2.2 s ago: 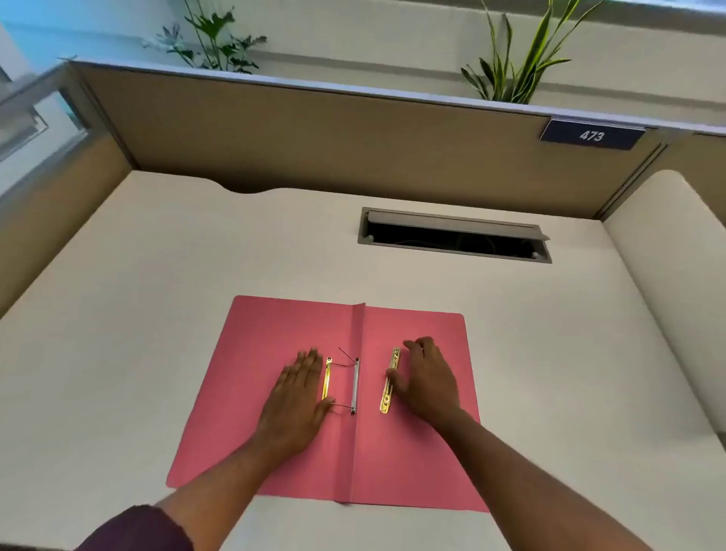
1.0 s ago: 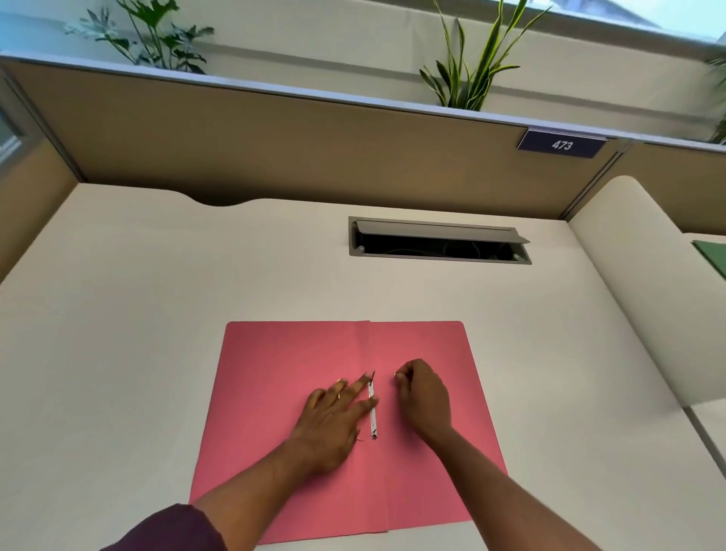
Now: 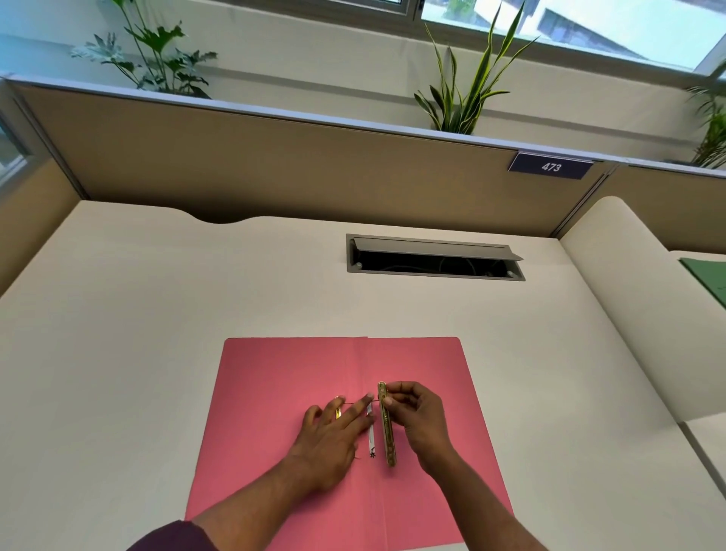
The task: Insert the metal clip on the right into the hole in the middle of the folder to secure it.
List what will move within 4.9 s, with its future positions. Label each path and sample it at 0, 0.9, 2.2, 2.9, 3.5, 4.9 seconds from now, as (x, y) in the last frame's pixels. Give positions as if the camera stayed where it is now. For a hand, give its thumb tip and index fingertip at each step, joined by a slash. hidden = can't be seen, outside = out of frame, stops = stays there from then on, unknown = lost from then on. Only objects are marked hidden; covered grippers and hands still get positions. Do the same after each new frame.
gold metal clip bar: (387, 424) (385, 425) (377, 419) (377, 420) (379, 423) (370, 431)
left hand: (354, 439)/(374, 406) (354, 442)/(372, 408) (373, 448)/(382, 442) (380, 445)/(386, 438) (381, 443)/(381, 446) (358, 440)/(362, 413)
right hand: (385, 404)/(386, 391) (381, 407)/(382, 390) (390, 437)/(386, 428) (389, 435)/(388, 433) (391, 440)/(382, 431) (385, 455)/(380, 446)

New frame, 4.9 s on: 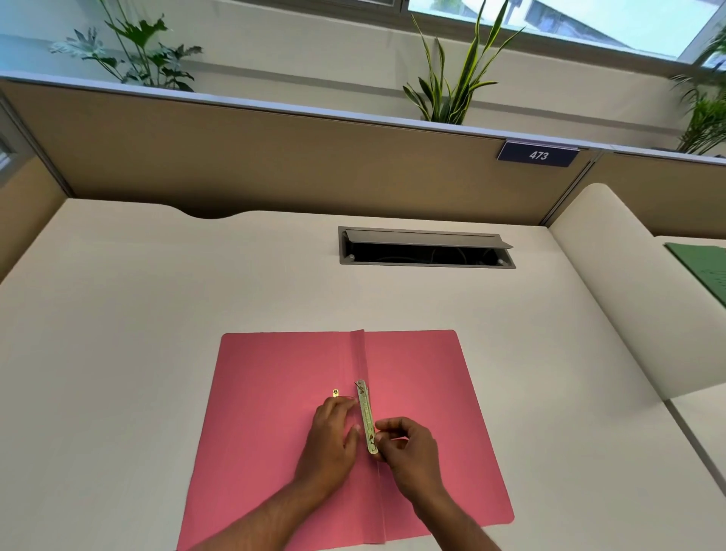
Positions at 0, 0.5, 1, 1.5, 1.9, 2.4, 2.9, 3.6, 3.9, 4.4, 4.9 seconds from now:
left hand: (354, 426)/(358, 400) (367, 435)/(370, 403) (368, 445)/(369, 408) (363, 425)/(370, 412) (371, 431)/(370, 417) (374, 439)/(370, 417) (373, 437)/(369, 418) (372, 438)/(370, 419) (370, 436)/(371, 412) (371, 438)/(368, 413) (371, 442)/(369, 410)
right hand: (381, 439)/(376, 431) (380, 449)/(375, 439) (377, 454)/(372, 442) (367, 451)/(365, 442) (376, 459)/(372, 451) (378, 458)/(372, 448) (375, 477)/(371, 473) (388, 435)/(385, 432) (372, 395)/(365, 375) (374, 389)/(371, 389) (364, 387)/(366, 385)

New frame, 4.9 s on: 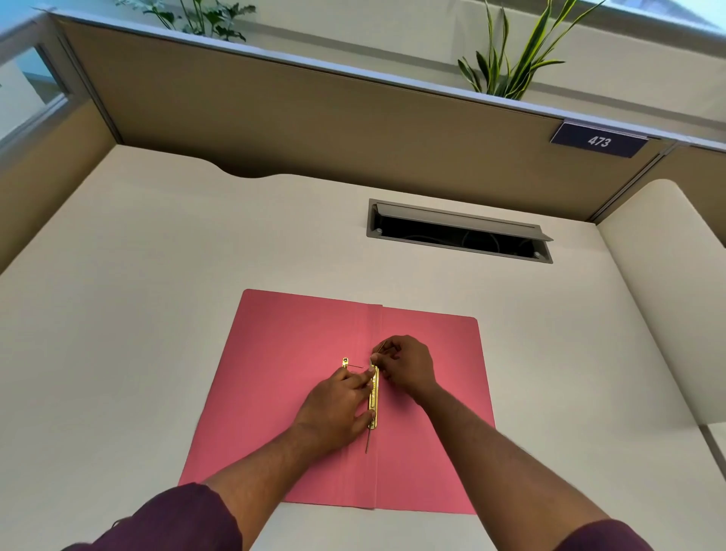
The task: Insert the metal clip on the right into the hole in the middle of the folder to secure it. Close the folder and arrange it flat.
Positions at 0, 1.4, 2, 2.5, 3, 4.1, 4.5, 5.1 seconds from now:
pink paper folder: (362, 399) (362, 399) (362, 399) (362, 399) (362, 392) (391, 394) (401, 395) (416, 387)
left hand: (374, 412)/(375, 382) (366, 409)/(374, 382) (365, 395)/(368, 358) (280, 398)/(257, 364) (238, 400)/(211, 384) unknown
right hand: (374, 359)/(376, 358) (392, 361)/(391, 359) (375, 398)/(375, 365) (378, 400)/(377, 368) (378, 401)/(377, 370) (471, 419)/(481, 391) (485, 420)/(490, 390) (508, 426)/(510, 391)

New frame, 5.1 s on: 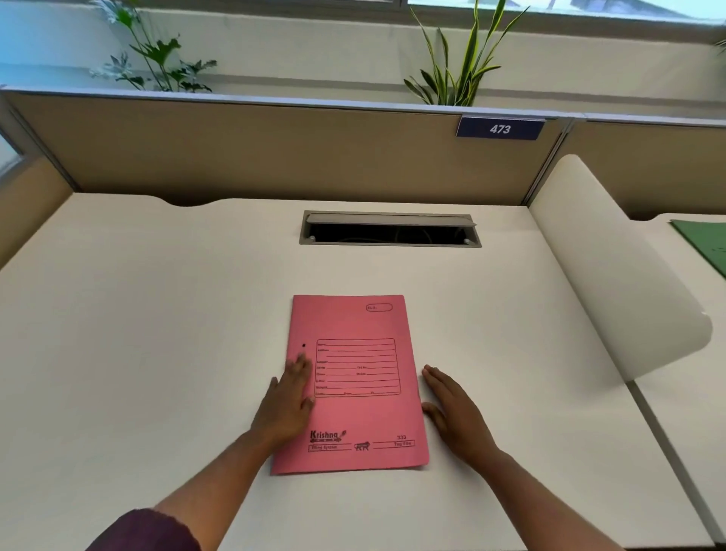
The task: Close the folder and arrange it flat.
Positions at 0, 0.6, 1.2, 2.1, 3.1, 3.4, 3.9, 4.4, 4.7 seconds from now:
pink paper folder: (352, 378) (357, 375) (357, 375) (357, 375) (351, 367) (349, 363) (323, 347) (276, 308) (262, 281)
left hand: (313, 394)/(305, 355) (325, 413)/(307, 373) (323, 398)/(308, 366) (330, 406)/(301, 355) (307, 393)/(282, 383) (299, 380)/(286, 379) (262, 360)/(264, 357) (199, 312)/(206, 313) (190, 282)/(190, 286)
right hand: (425, 401)/(427, 368) (401, 393)/(406, 363) (305, 357)/(303, 334) (299, 308)/(301, 286) (374, 387)/(399, 363) (378, 391)/(398, 367) (360, 362)/(369, 357) (309, 319)/(303, 322) (288, 292)/(285, 293)

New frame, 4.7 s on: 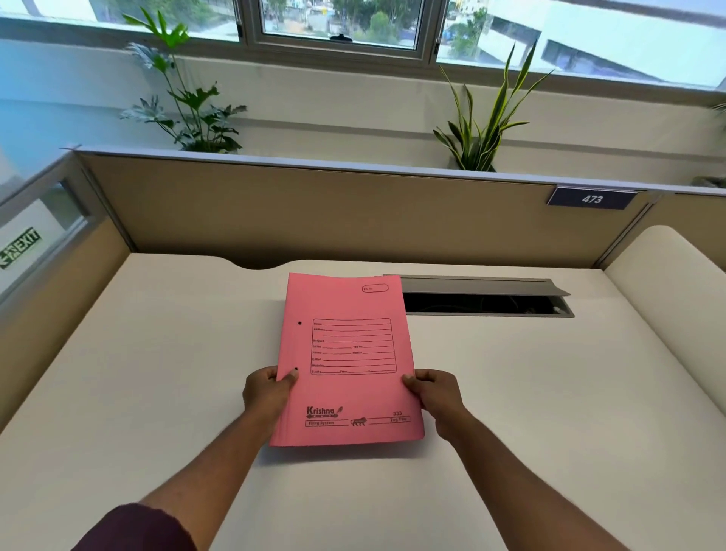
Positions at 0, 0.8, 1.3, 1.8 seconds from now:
pink paper folder: (348, 356) (336, 318) stops
left hand: (295, 371)/(295, 376) (291, 318)/(282, 325) (295, 318)/(277, 326) (296, 331)/(279, 330)
right hand: (404, 380)/(402, 383) (377, 327)/(382, 336) (378, 319)/(399, 342) (379, 333)/(395, 343)

